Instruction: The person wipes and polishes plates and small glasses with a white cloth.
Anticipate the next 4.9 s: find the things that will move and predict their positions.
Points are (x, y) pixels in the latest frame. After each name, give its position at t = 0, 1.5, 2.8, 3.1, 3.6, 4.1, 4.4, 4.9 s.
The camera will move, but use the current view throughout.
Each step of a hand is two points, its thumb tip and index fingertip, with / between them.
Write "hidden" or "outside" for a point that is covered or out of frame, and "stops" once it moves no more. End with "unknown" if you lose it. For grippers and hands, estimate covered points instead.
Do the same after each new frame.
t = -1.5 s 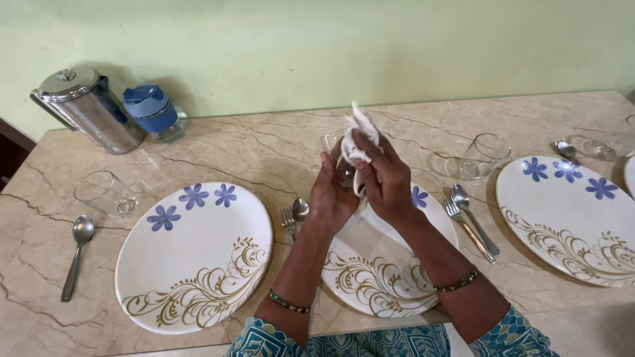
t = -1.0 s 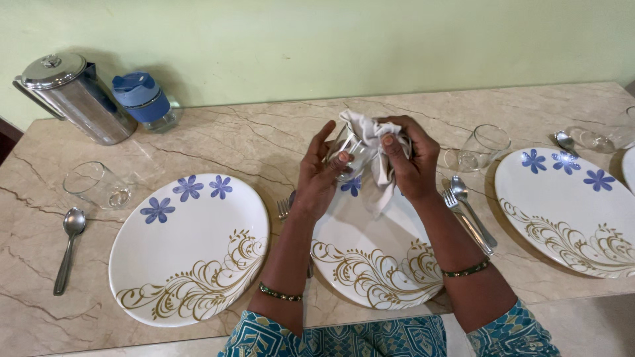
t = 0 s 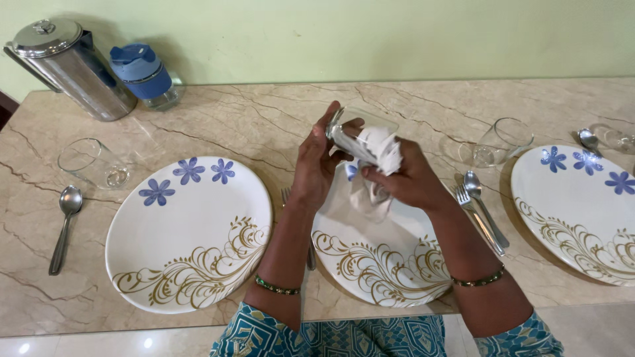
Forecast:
white cloth: (378, 159) (402, 140) (400, 125) (372, 140) (360, 145) (389, 142) (362, 152) (360, 137)
small clear drinking glass: (359, 135) (367, 143) (377, 144) (358, 144) (352, 144) (372, 139) (354, 141) (348, 139)
left hand: (325, 128)/(336, 106) (343, 135)/(358, 128) (351, 138)/(370, 141) (339, 135)/(360, 129) (334, 134)/(352, 127) (344, 140)/(356, 134) (337, 135)/(367, 136) (336, 138)/(364, 136)
right hand: (367, 173)/(365, 154) (404, 141)/(394, 107) (402, 131)/(415, 95) (372, 150)/(373, 116) (369, 152)/(362, 122) (397, 131)/(406, 102) (368, 154)/(359, 128) (367, 154)/(359, 129)

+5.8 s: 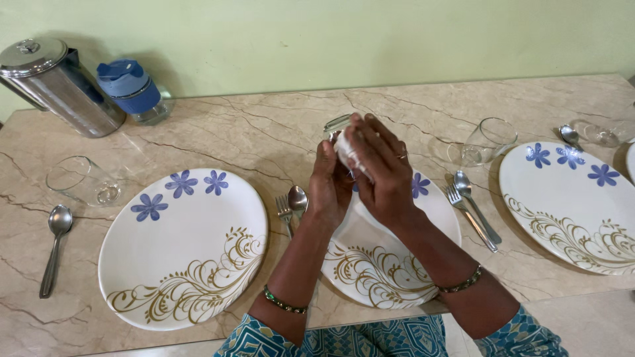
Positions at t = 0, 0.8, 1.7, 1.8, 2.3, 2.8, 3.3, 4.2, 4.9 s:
white cloth: (347, 151) (344, 144) (367, 141) (365, 142) (366, 142) (398, 138) (406, 138) (468, 116) (462, 185)
small clear drinking glass: (340, 141) (337, 142) (348, 157) (347, 158) (343, 162) (283, 133) (293, 141) (298, 143) (298, 143)
small clear drinking glass: (488, 142) (488, 142) (488, 142) (488, 142) (488, 142) (488, 142) (488, 142) (488, 142) (404, 154)
left hand: (329, 144)/(342, 135) (320, 142)/(342, 135) (318, 143)/(349, 139) (319, 144)/(349, 142) (305, 138)/(348, 143) (307, 145)/(274, 125) (323, 145)/(288, 119) (354, 142)/(322, 98) (404, 156)/(392, 120)
right hand: (366, 150)/(362, 120) (349, 164)/(336, 140) (367, 143)/(368, 116) (366, 144)/(366, 117) (367, 137)/(365, 110) (416, 110)/(414, 90) (422, 111)/(421, 90) (458, 119)/(469, 98) (435, 167)/(430, 155)

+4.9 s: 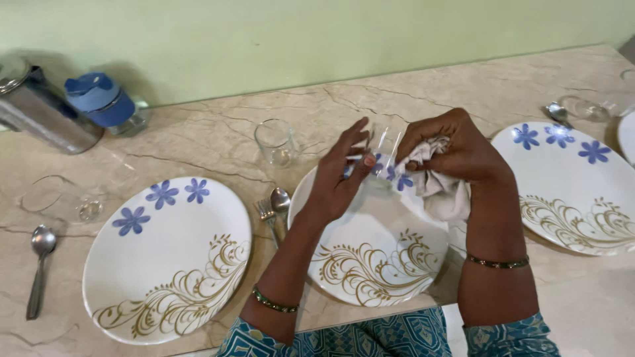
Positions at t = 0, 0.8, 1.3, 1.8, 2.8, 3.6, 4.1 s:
white cloth: (439, 180) (363, 142) (361, 148) (350, 142) (364, 139) (352, 137) (366, 134)
small clear drinking glass: (386, 149) (354, 158) (351, 153) (341, 157) (353, 148) (342, 152) (354, 149)
left hand: (374, 156)/(362, 119) (331, 149)/(334, 132) (316, 147)/(327, 125) (302, 154)/(329, 133) (333, 158)/(331, 135) (308, 150)/(332, 135) (325, 150)/(325, 136)
right hand: (410, 163)/(404, 151) (365, 128)/(357, 106) (370, 128)/(363, 109) (350, 146)/(340, 118) (377, 125)/(367, 107) (355, 146)/(356, 112) (375, 135)/(370, 103)

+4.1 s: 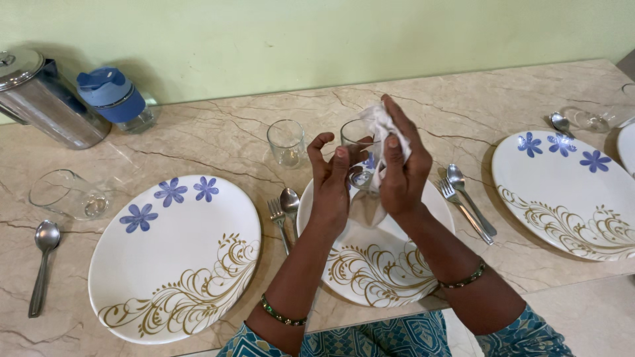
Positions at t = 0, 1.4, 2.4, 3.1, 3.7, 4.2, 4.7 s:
white cloth: (383, 134) (364, 197) (367, 195) (363, 199) (355, 188) (351, 148) (367, 152)
small clear drinking glass: (360, 151) (331, 177) (339, 150) (346, 144) (299, 132) (335, 156) (342, 165)
left hand: (338, 148)/(337, 136) (332, 145)/(330, 132) (307, 150)/(311, 112) (322, 154)/(312, 123) (273, 136)/(286, 125) (317, 143)/(331, 128) (312, 141)/(344, 138)
right hand: (393, 135)/(388, 103) (345, 219)/(341, 182) (348, 175)/(353, 145) (347, 178)/(346, 151) (362, 178)/(349, 155) (362, 174)/(352, 149) (371, 144)/(369, 124)

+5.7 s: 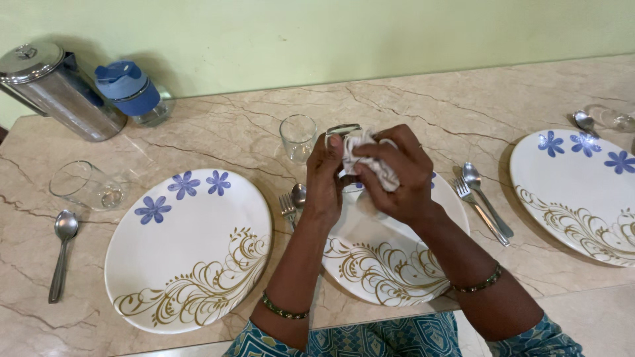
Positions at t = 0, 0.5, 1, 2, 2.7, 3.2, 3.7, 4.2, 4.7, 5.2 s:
white cloth: (367, 159) (398, 151) (399, 158) (353, 155) (354, 149) (394, 155) (367, 146) (355, 148) (375, 145) (378, 146)
small clear drinking glass: (346, 152) (366, 167) (363, 167) (344, 145) (342, 148) (363, 152) (344, 151) (341, 147) (354, 152) (354, 157)
left hand: (332, 139)/(348, 136) (378, 186)/(365, 138) (374, 186)/(367, 139) (328, 147)/(335, 136) (325, 142)/(335, 133) (334, 141)/(338, 122) (324, 141)/(349, 149) (327, 139)/(345, 137) (327, 144)/(357, 141) (336, 140)/(356, 137)
right hand: (359, 163)/(360, 149) (386, 153)/(384, 142) (388, 158)/(384, 147) (348, 180)/(348, 163) (355, 166)/(356, 141) (393, 134)/(387, 122) (366, 157)/(367, 135) (358, 165)/(357, 146) (374, 146)/(378, 126) (376, 146)/(374, 130)

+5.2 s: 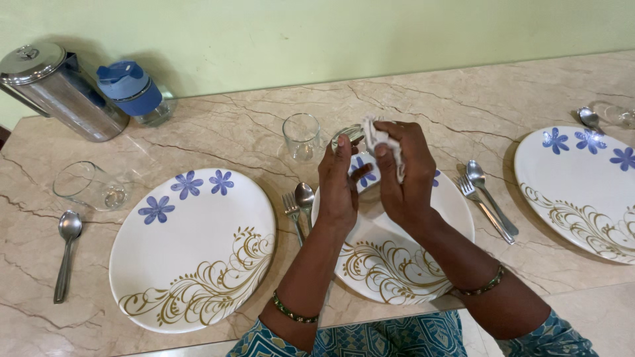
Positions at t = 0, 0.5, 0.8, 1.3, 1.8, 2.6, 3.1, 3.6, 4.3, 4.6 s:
white cloth: (381, 144) (389, 159) (376, 140) (385, 142) (393, 148) (383, 141) (374, 137) (410, 163) (511, 169) (509, 176)
small clear drinking glass: (357, 155) (366, 156) (357, 152) (359, 157) (365, 154) (358, 155) (354, 154) (345, 140) (501, 130) (502, 128)
left hand: (339, 138)/(359, 135) (341, 144)/(346, 130) (337, 142)/(356, 138) (343, 141)/(360, 138) (352, 147)/(340, 131) (337, 139)/(362, 140) (323, 133)/(357, 134) (300, 137)/(343, 130) (361, 146)/(373, 140) (363, 149)/(373, 143)
right hand: (379, 143)/(378, 127) (390, 131)/(381, 123) (377, 144)/(380, 124) (381, 138)/(379, 124) (386, 130)/(376, 125) (385, 134)/(377, 113) (376, 146)/(372, 113) (381, 153)/(382, 134) (527, 129)/(531, 142) (528, 130)/(534, 144)

